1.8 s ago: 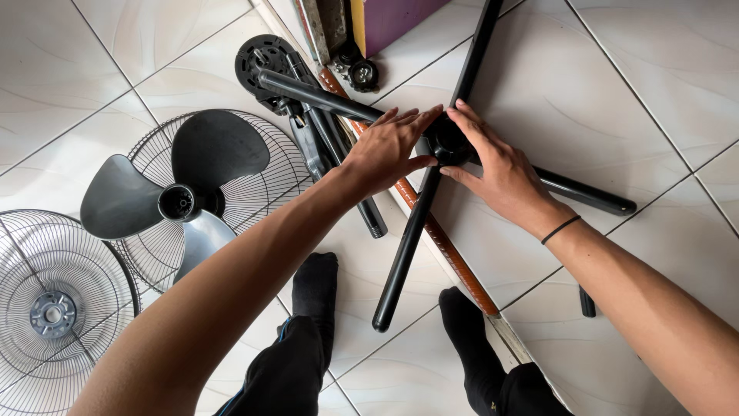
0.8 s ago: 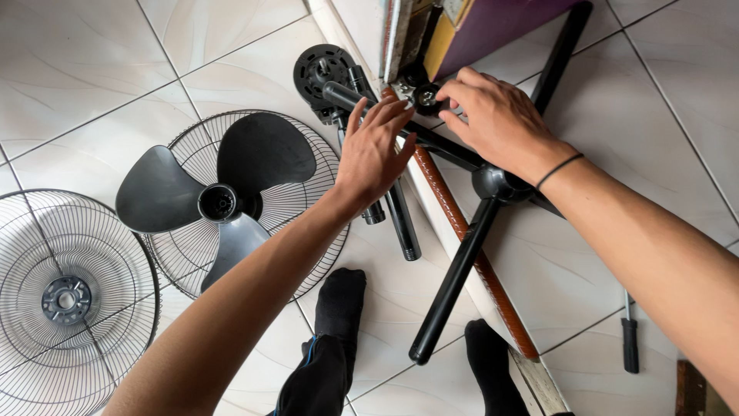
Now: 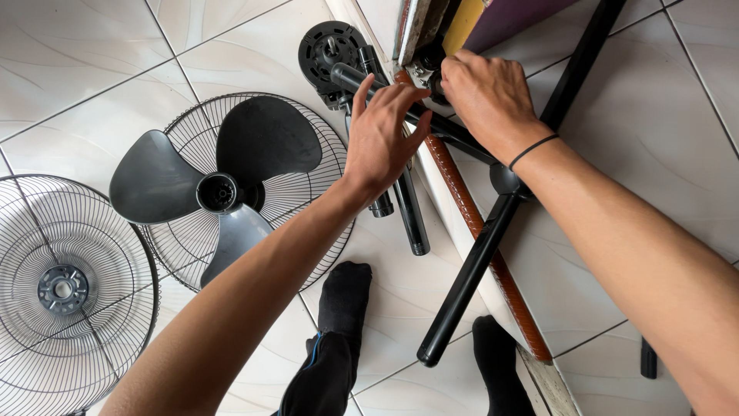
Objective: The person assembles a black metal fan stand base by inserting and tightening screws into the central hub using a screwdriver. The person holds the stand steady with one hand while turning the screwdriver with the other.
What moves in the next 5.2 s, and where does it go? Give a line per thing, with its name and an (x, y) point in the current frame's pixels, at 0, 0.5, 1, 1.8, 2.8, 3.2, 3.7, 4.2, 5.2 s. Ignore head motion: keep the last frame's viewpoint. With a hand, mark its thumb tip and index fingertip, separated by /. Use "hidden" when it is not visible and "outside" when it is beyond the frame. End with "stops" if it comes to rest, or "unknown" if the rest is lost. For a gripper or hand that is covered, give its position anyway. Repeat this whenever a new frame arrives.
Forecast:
black-handled screwdriver: (648, 356) (648, 356) (648, 356) (609, 147) (613, 166) (605, 161) (629, 165) (631, 162) (640, 161)
small silver screw: hidden (524, 131) (541, 145) (505, 111) (508, 102) (515, 102) (518, 106) (523, 104) (530, 109)
left hand: (426, 117)/(425, 93) (509, 128)/(513, 128) (536, 137)/(535, 138) (503, 101)/(502, 109) (501, 98)/(504, 101) (507, 94)/(511, 97) (513, 95)/(514, 99) (513, 95)/(514, 96) (531, 100)/(527, 108)
right hand: (445, 80)/(456, 82) (530, 133)/(528, 131) (633, 324)/(662, 316) (562, 144)/(551, 150) (548, 159)/(565, 91) (550, 152)/(543, 105) (559, 155)/(549, 109) (557, 157)/(556, 110) (566, 158)/(562, 107)

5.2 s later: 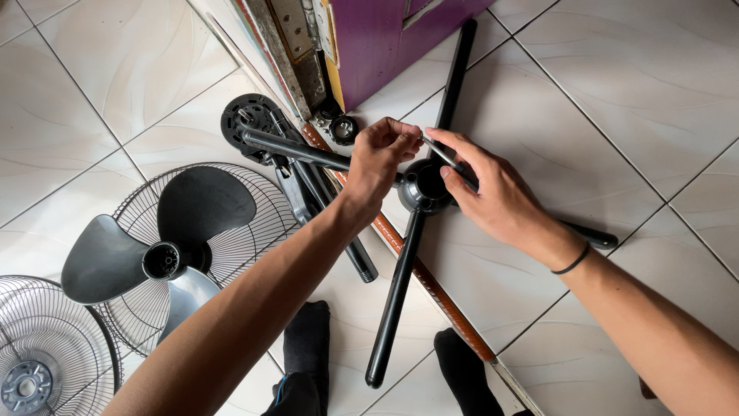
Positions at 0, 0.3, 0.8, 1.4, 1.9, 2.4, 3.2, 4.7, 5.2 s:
black-handled screwdriver: (454, 164) (473, 161) (470, 156) (444, 159) (448, 147) (453, 132) (469, 148) (443, 161) (437, 162)
small silver screw: (420, 136) (429, 144) (445, 165) hidden hidden hidden hidden hidden hidden
left hand: (417, 129)/(418, 135) (419, 143)/(424, 143) (436, 206)/(411, 151) (434, 205)/(410, 152) (435, 204)/(410, 151) (435, 204)/(410, 149) (348, 121)/(345, 111) (337, 124)/(339, 131) (332, 121)/(336, 134)
right hand: (440, 171)/(428, 131) (459, 172)/(438, 141) (478, 165)/(452, 158) (459, 156)/(438, 158) (451, 167)/(453, 154) (440, 141)/(449, 125) (457, 143)/(481, 140) (451, 161)/(476, 157) (450, 162)/(457, 159)

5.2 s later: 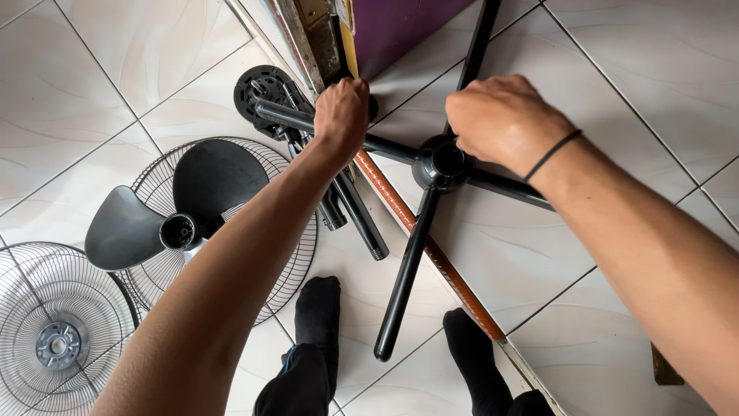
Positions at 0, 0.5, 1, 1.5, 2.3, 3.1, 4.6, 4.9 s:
black-handled screwdriver: (456, 139) (499, 124) (533, 143) (532, 148) (523, 151) (576, 216) (548, 255) (530, 238)
small silver screw: hidden hidden hidden hidden (485, 110) (508, 106) (478, 144) (462, 145)
left hand: (347, 98)/(351, 111) (355, 91)/(359, 77) (358, 89)/(361, 80) (357, 92)/(359, 86) (471, 105)/(482, 105) (495, 104)/(507, 101) (459, 146)/(472, 143) (449, 143)/(458, 141)
right hand: (469, 138)/(477, 136) (491, 136)/(487, 123) (516, 151)/(512, 138) (516, 154)/(515, 146) (505, 154)/(495, 102) (543, 219)/(538, 128) (534, 255)/(515, 189) (519, 247)/(494, 191)

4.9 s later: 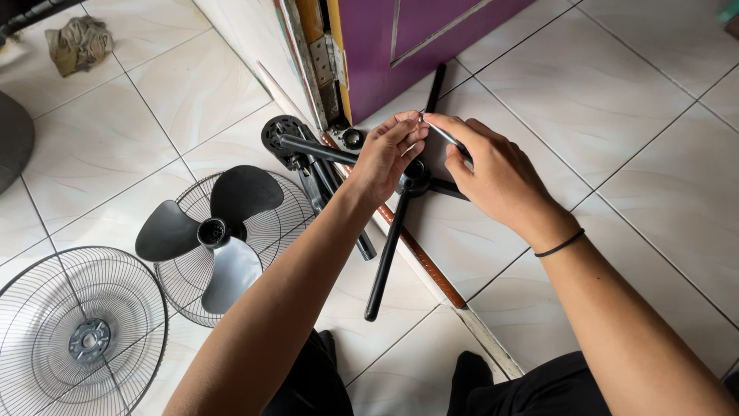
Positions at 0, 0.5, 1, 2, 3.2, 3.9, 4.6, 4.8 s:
black-handled screwdriver: (456, 143) (460, 146) (456, 149) (439, 163) (438, 169) (446, 159) (444, 145) (437, 146)
left hand: (411, 116)/(418, 117) (412, 118)/(418, 120) (416, 123)/(421, 128) (420, 189)/(404, 148) (410, 185)/(401, 147) (412, 191)/(403, 150) (414, 189)/(401, 144) (413, 189)/(407, 144)
right hand: (451, 151)/(432, 116) (452, 151)/(435, 121) (450, 153)/(433, 124) (457, 167)/(438, 160) (448, 172)/(435, 166) (452, 168)/(451, 151) (441, 153)/(443, 139) (437, 151)/(444, 142)

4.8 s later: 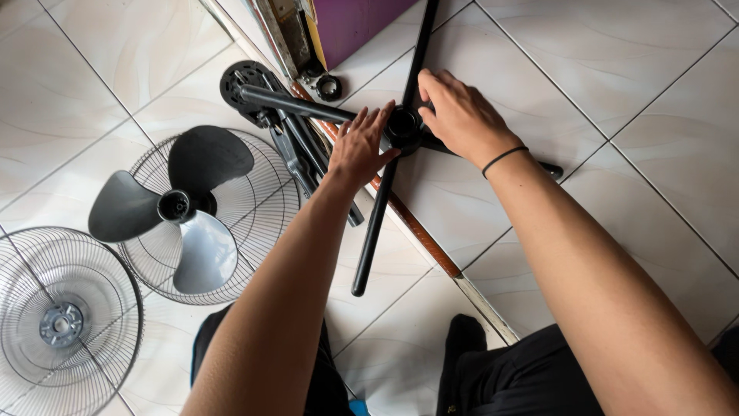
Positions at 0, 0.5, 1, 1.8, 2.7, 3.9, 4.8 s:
black cross-shaped fan stand base: (402, 128) (402, 125) (402, 122) (404, 122) (403, 122) (398, 124) (407, 177)
black-handled screwdriver: (426, 105) (433, 102) (433, 103) (432, 105) hidden (422, 126) (476, 133)
left hand: (399, 155)/(390, 100) (398, 153)/(390, 99) (397, 152)/(390, 98) (398, 152)/(391, 98) (400, 151)/(392, 98) (414, 155)/(379, 103) (404, 201)/(400, 128)
right hand: (426, 111)/(434, 99) (430, 107)/(440, 96) (427, 98)/(444, 98) (429, 112)/(439, 106) (428, 116)/(440, 109) (435, 128)/(445, 128) (470, 144)/(455, 115)

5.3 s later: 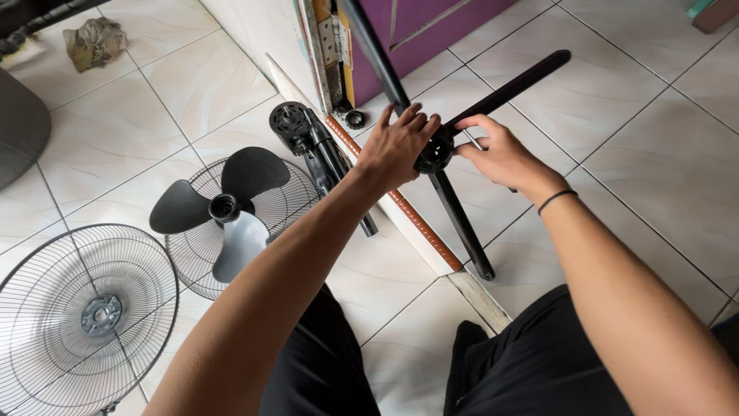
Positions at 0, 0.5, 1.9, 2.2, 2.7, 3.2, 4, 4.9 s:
black cross-shaped fan stand base: (430, 148) (425, 126) (424, 110) (422, 109) (422, 109) (422, 109) (429, 113) (429, 108)
black-handled screwdriver: (482, 149) (469, 159) (473, 125) (471, 110) (466, 103) (477, 97) (480, 121) (486, 96)
left hand: (413, 171)/(435, 114) (413, 153)/(432, 90) (432, 147)/(425, 68) (433, 140)/(450, 88) (435, 132)/(457, 99) (438, 137)/(453, 97) (434, 142)/(419, 76) (439, 137)/(421, 76)
right hand: (458, 153)/(454, 131) (452, 140)/(451, 119) (462, 123)/(454, 92) (469, 115)/(459, 81) (469, 111)/(474, 79) (472, 98)/(477, 96) (471, 126)/(456, 97) (472, 86)/(487, 86)

